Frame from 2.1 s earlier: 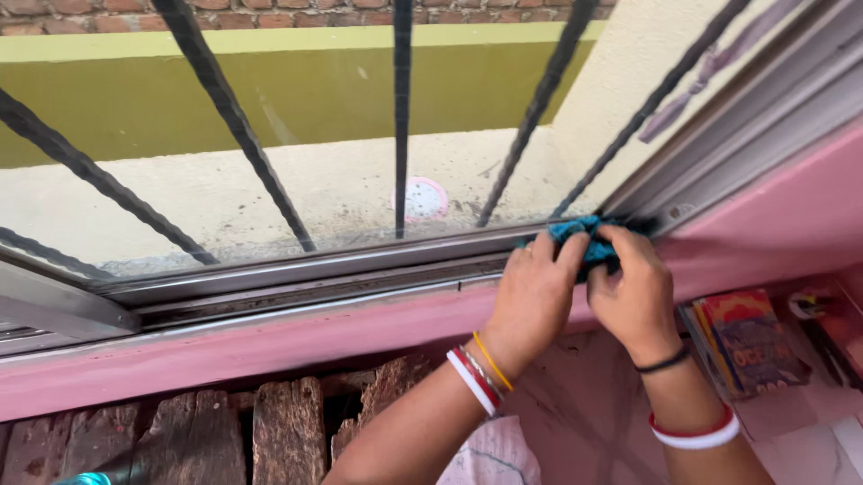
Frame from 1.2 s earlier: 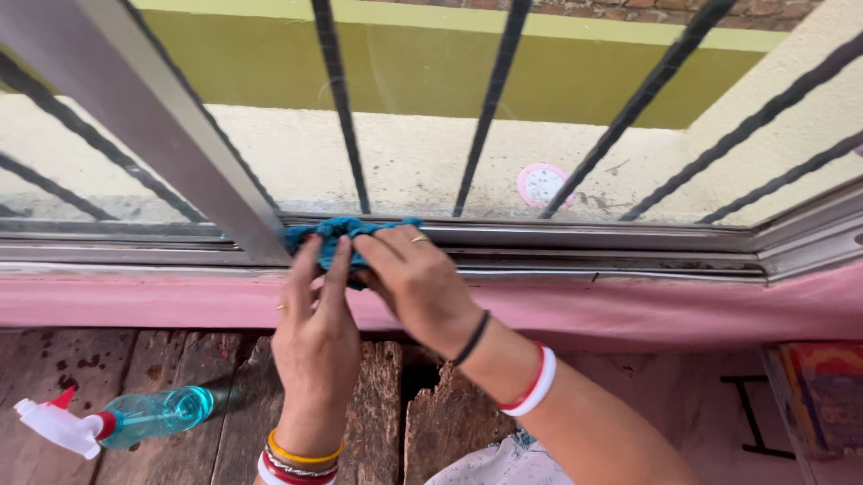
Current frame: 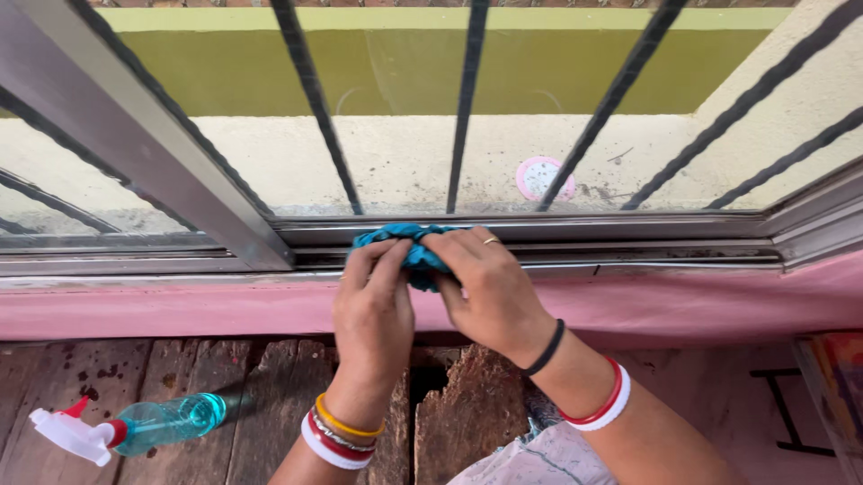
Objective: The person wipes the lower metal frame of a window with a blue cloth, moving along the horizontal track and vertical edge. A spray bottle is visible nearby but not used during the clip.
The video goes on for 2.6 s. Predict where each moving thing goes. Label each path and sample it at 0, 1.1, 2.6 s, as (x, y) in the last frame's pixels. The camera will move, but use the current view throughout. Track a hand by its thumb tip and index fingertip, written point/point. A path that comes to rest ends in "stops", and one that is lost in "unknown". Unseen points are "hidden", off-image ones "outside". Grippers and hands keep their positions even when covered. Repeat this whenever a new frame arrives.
blue cloth: (411, 251) (776, 222) outside
metal-framed sliding glass window pane: (499, 115) (499, 115) (585, 78)
left hand: (400, 266)/(405, 241) (737, 202)/(791, 185) outside
right hand: (443, 274)/(422, 236) (812, 233)/(797, 204) outside

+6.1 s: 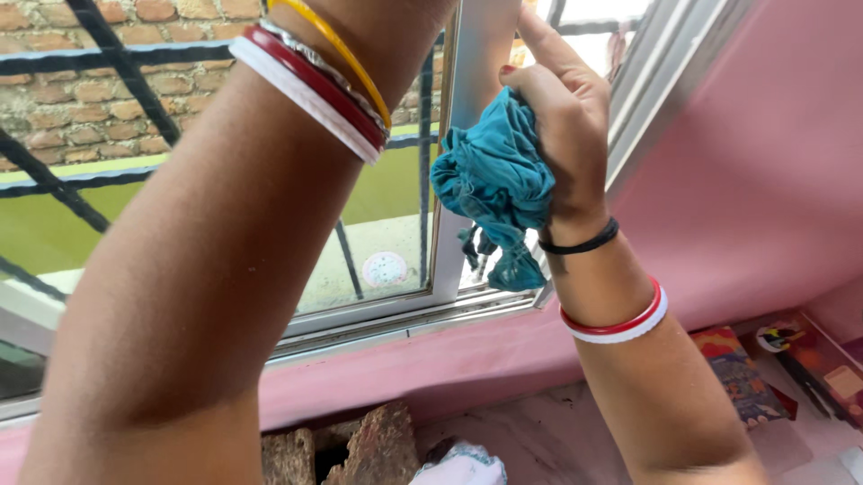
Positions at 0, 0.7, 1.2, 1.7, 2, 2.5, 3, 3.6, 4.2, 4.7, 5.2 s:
blue cloth: (496, 182) (369, 330) (170, 379) (98, 394) (276, 352) (278, 355) (187, 366) (281, 356) (332, 356) (306, 343) (414, 332)
metal-framed sliding glass window pane: (324, 168) (141, 250) (11, 323) outside (191, 344) stops
right hand: (516, 74)/(513, 6) (349, 214)/(312, 151) (92, 262)/(39, 203) (71, 278)/(46, 268) (294, 281)/(298, 298) (274, 363)/(282, 331) (228, 392)/(216, 372) (230, 406)/(220, 382) (334, 369)/(321, 341) (314, 371)/(296, 347) (409, 349)/(398, 327)

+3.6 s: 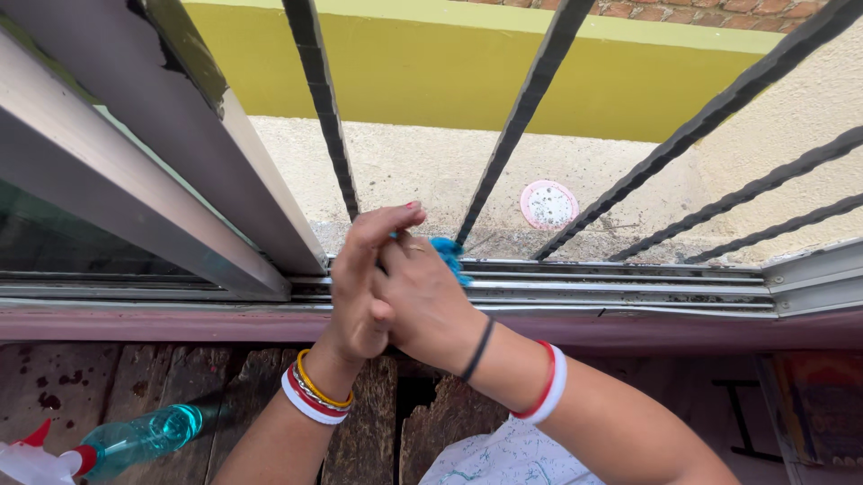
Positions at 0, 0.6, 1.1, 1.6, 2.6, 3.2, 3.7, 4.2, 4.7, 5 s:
blue cloth: (446, 259) (512, 275) (486, 251) (619, 271) (662, 259) (694, 259) (720, 256) (709, 264) (725, 241) (722, 249)
left hand: (378, 309)/(408, 207) (446, 237)/(457, 208) (481, 264)/(453, 261) (533, 279)/(548, 251) (654, 238)/(642, 225) (671, 245)/(634, 259) (657, 247)/(619, 251) (663, 249)/(626, 251) (745, 266)/(707, 232) (693, 268)/(748, 224)
right hand: (380, 302)/(373, 273) (509, 290)/(503, 253) (488, 288)/(476, 254) (605, 289)/(600, 258) (618, 291)/(613, 265) (660, 285)/(662, 256) (717, 279)/(713, 252) (723, 280)/(707, 254) (800, 250)/(751, 226) (787, 296)/(763, 285)

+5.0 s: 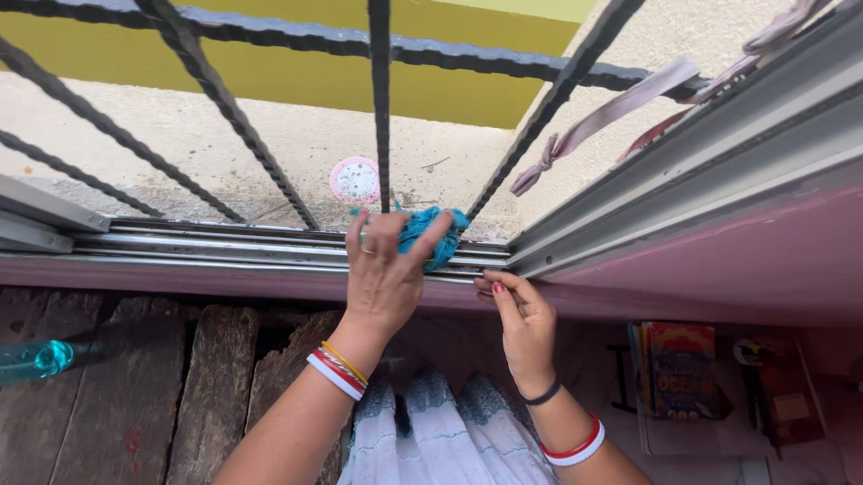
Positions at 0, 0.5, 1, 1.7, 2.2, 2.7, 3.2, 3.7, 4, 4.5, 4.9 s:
blue cloth: (426, 236) (406, 236) (412, 232) (414, 227) (405, 227) (404, 228) (404, 220) (404, 221) (404, 221) stops
left hand: (412, 253)/(437, 215) (482, 279)/(493, 276) (499, 286)/(510, 274) (485, 286)/(492, 269) (422, 288)/(433, 269) (434, 283)/(439, 266) (444, 277)/(457, 263) (446, 274)/(459, 259) (461, 254)/(472, 223) (464, 236)/(474, 217) (470, 240)/(469, 223)
right hand: (496, 281)/(483, 271) (527, 295)/(515, 286) (517, 300)/(505, 296) (504, 297)/(491, 294) (477, 291)/(479, 268) (473, 287)/(468, 267) (472, 283)/(460, 265) (479, 275)/(463, 261) (476, 255)/(482, 223) (474, 247)/(485, 212) (474, 256)/(497, 215)

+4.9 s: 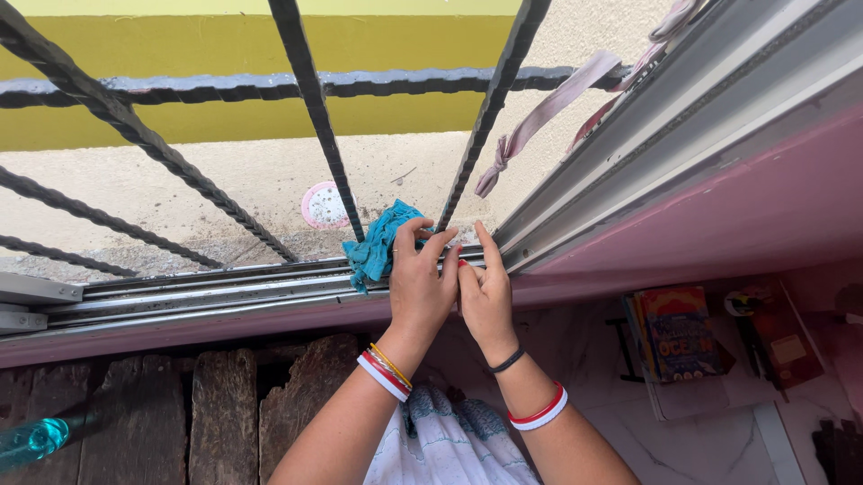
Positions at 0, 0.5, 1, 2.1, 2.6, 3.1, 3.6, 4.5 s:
left hand: (456, 251)/(452, 234) (422, 283)/(431, 272) (421, 292)/(432, 278) (432, 264)/(444, 233) (418, 289)/(427, 272) (427, 297)/(432, 277) (428, 284)/(440, 273) (432, 274)/(441, 251)
right hand: (462, 265)/(477, 222) (469, 288)/(465, 270) (460, 297)/(452, 275) (451, 269)/(454, 231) (465, 287)/(459, 277) (457, 285)/(450, 273) (453, 280)/(438, 273) (460, 263)/(445, 249)

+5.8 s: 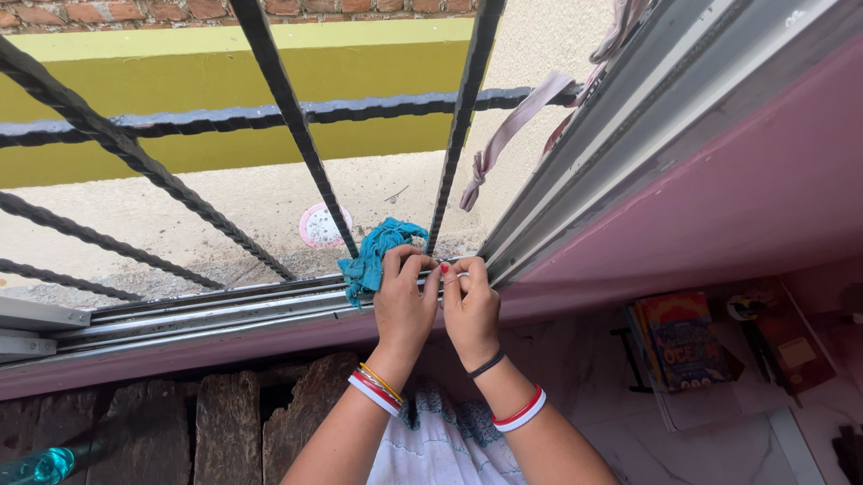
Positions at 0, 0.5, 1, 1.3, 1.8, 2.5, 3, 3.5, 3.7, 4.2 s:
left hand: (435, 268)/(431, 264) (420, 301)/(432, 288) (424, 305)/(437, 289) (418, 308)/(430, 289) (413, 306)/(421, 290) (407, 311)/(418, 296) (412, 313)/(427, 294) (408, 311)/(412, 293) (416, 312)/(422, 292) (415, 306)/(429, 291)
right hand: (448, 267)/(455, 269) (470, 300)/(462, 282) (460, 302)/(442, 288) (464, 303)/(453, 284) (464, 302)/(455, 282) (473, 301)/(466, 284) (445, 320)/(438, 290) (469, 305)/(466, 283) (454, 305)/(449, 285) (447, 308)/(436, 286)

